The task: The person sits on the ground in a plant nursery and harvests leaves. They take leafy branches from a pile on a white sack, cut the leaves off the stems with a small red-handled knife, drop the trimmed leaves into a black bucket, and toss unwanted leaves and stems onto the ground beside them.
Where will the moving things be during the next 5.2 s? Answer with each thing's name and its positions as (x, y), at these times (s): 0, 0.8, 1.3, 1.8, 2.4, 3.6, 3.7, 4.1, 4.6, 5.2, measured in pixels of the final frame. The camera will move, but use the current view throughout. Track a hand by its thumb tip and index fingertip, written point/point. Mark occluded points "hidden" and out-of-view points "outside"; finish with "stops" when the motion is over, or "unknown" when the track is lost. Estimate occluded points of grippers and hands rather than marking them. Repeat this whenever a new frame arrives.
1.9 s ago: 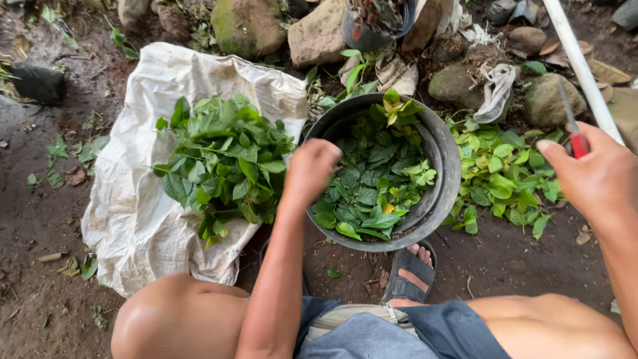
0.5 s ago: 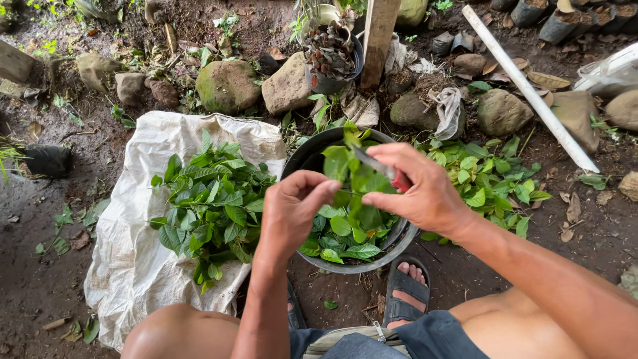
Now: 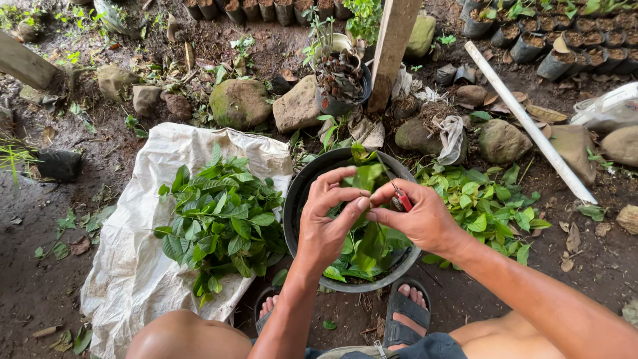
red-handled knife: (401, 195) (397, 209) (400, 209) (413, 208) (415, 219) (403, 225) (403, 226) (479, 176) (466, 185) (375, 216)
long leafy branch: (369, 224) (366, 273) (367, 276) (374, 275) (373, 282) (374, 290) (375, 290) (336, 233) (328, 183) (342, 218)
left hand: (364, 203)/(364, 194) (386, 212)/(389, 209) (386, 214)/(390, 213) (390, 216)/(392, 217) (388, 224)/(396, 222) (391, 233)/(396, 225) (391, 237)/(397, 228) (302, 188)/(311, 186) (218, 176)/(224, 168) (297, 178)/(305, 173)
right hand: (372, 215)/(374, 206) (390, 227)/(409, 200) (400, 226)/(420, 204) (412, 224)/(418, 205) (406, 240)/(406, 215) (399, 245)/(407, 212) (403, 245)/(412, 215) (458, 184)/(452, 180) (434, 194)/(437, 190) (359, 241)/(363, 203)

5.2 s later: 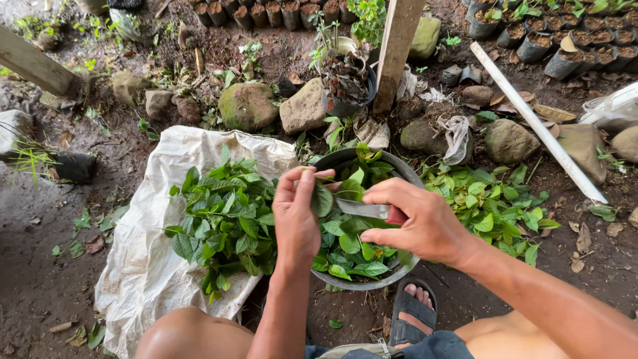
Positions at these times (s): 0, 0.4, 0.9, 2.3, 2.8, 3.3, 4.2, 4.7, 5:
red-handled knife: (382, 211) (405, 189) (415, 171) (404, 197) (383, 221) (385, 221) (363, 228) (450, 165) (546, 167)
long leafy branch: (349, 214) (381, 207) (388, 201) (373, 259) (372, 264) (365, 297) (333, 204) (332, 184) (181, 180)
left hand: (305, 175)/(313, 171) (335, 183)/(326, 172) (392, 217)/(386, 216) (366, 223)/(369, 226) (365, 223)/(365, 219) (372, 224)/(378, 226) (293, 185)/(294, 181) (298, 196)/(298, 196) (161, 187)/(144, 188)
right hand: (366, 236)/(370, 199) (379, 203)/(383, 192) (387, 190)/(392, 183) (404, 202)/(412, 213) (379, 238)/(391, 219) (383, 238)/(396, 219) (358, 240)/(368, 233) (425, 177)/(425, 181) (517, 169)/(523, 167)

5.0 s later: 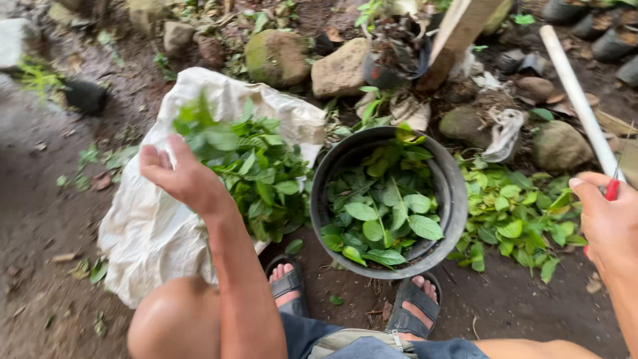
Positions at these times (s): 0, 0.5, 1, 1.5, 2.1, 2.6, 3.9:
red-handled knife: (613, 183) (573, 188) (525, 191) (487, 200) (434, 213) (449, 198) (434, 226)
short leafy sprig: (401, 209) (386, 212) (256, 142) hidden hidden hidden hidden
broad-leaved green branch: hidden hidden (374, 223) (370, 226) (402, 218) (399, 192) (394, 262)
left hand: (183, 135)/(163, 133) (408, 203)/(399, 204) (278, 153)/(249, 144) (367, 222)/(356, 226) (376, 229)/(372, 223) (359, 186)/(351, 174) (413, 224)/(417, 220)
right hand: (577, 180)/(584, 178) (540, 190)/(558, 177) (496, 195)/(508, 178) (464, 208)/(472, 191) (419, 224)/(414, 205) (421, 210)/(420, 203) (425, 242)/(433, 219)

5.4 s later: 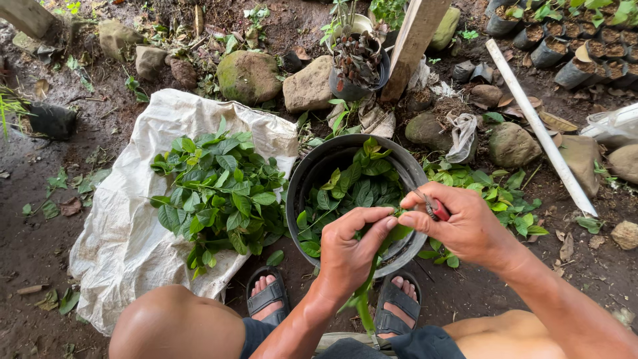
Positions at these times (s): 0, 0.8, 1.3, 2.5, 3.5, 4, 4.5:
red-handled knife: (431, 204) (449, 181) (389, 220) (563, 189) (475, 183) (451, 191) (425, 207)
broad-leaved green branch: (374, 259) (361, 257) (324, 205) (182, 183) (189, 186) stops
branch with yellow-green leaves: hidden hidden (364, 164) (364, 164) (352, 174) (376, 226) (376, 247)
left hand: (390, 222)/(390, 213) (354, 204)/(360, 202) (263, 169)/(263, 167) (239, 158)/(240, 160) (312, 176)/(312, 165) (377, 209)/(375, 186) (387, 215)/(389, 205)
right hand: (404, 223)/(406, 209) (430, 195)/(433, 189) (379, 232)/(379, 223) (533, 181)/(551, 181) (448, 188)/(450, 173) (422, 199)/(415, 176) (403, 215)/(399, 205)

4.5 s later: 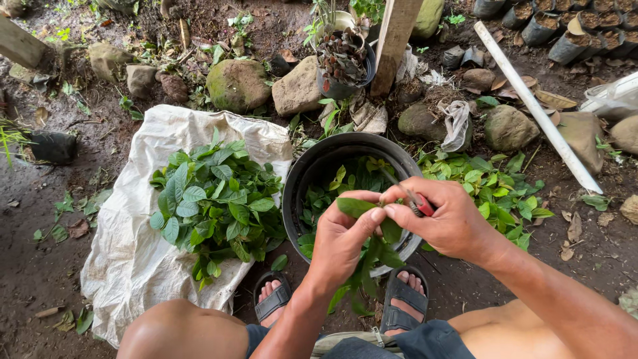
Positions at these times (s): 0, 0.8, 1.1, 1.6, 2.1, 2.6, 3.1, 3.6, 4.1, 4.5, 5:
red-handled knife: (415, 200) (396, 214) (439, 170) (381, 213) (401, 181) (434, 193) (383, 198) (415, 165) (385, 169) (273, 209) (197, 210)
branch with yellow-green leaves: (371, 244) (365, 252) (358, 248) (364, 254) (358, 254) (297, 215) (343, 223) (376, 181) (342, 167) (247, 206) (200, 218)
left hand: (377, 212)/(379, 201) (381, 219)/(385, 216) (366, 214)/(370, 208) (366, 212)/(368, 205) (361, 212)/(364, 209) (237, 174)/(240, 170) (317, 174)/(320, 169) (333, 217)/(329, 217) (339, 222)/(334, 221) (246, 216)/(250, 212) (188, 221)/(196, 217)
right hand: (393, 211)/(389, 200) (391, 231)/(410, 210) (441, 179)/(444, 186) (372, 230)/(399, 213) (393, 197)/(418, 191) (408, 204)/(410, 199) (366, 226)/(362, 210) (385, 183)/(389, 175) (363, 182)/(362, 179) (270, 219)/(283, 215) (188, 220)/(219, 209)

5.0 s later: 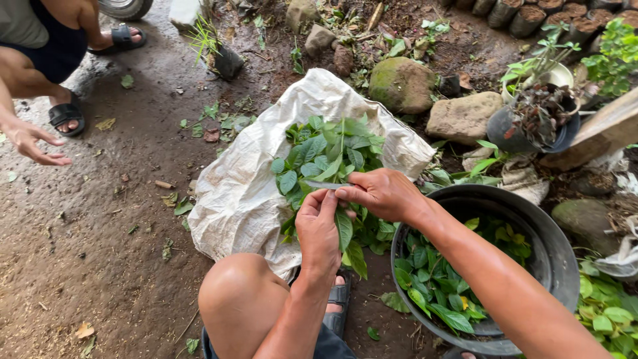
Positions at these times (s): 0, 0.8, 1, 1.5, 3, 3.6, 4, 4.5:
red-handled knife: (345, 186) (383, 206) (397, 209) (495, 203) (468, 248) (467, 253) (511, 241) outside
branch with yellow-green leaves: (341, 194) (373, 262) (379, 271) (400, 248) (428, 239) (424, 239) (379, 202) (342, 170)
left hand: (329, 190)/(335, 190) (368, 208)/(374, 203) (382, 213)/(387, 211) (396, 209)/(400, 206) (388, 193)/(388, 190) (380, 193)/(380, 189) (330, 169)/(328, 166) (479, 247)/(493, 221)
right hand: (337, 193)/(358, 195) (375, 217)/(388, 205) (393, 220)/(404, 208) (466, 210)/(469, 212) (450, 259)/(455, 261) (446, 260)/(447, 265) (502, 249)/(509, 256) outside

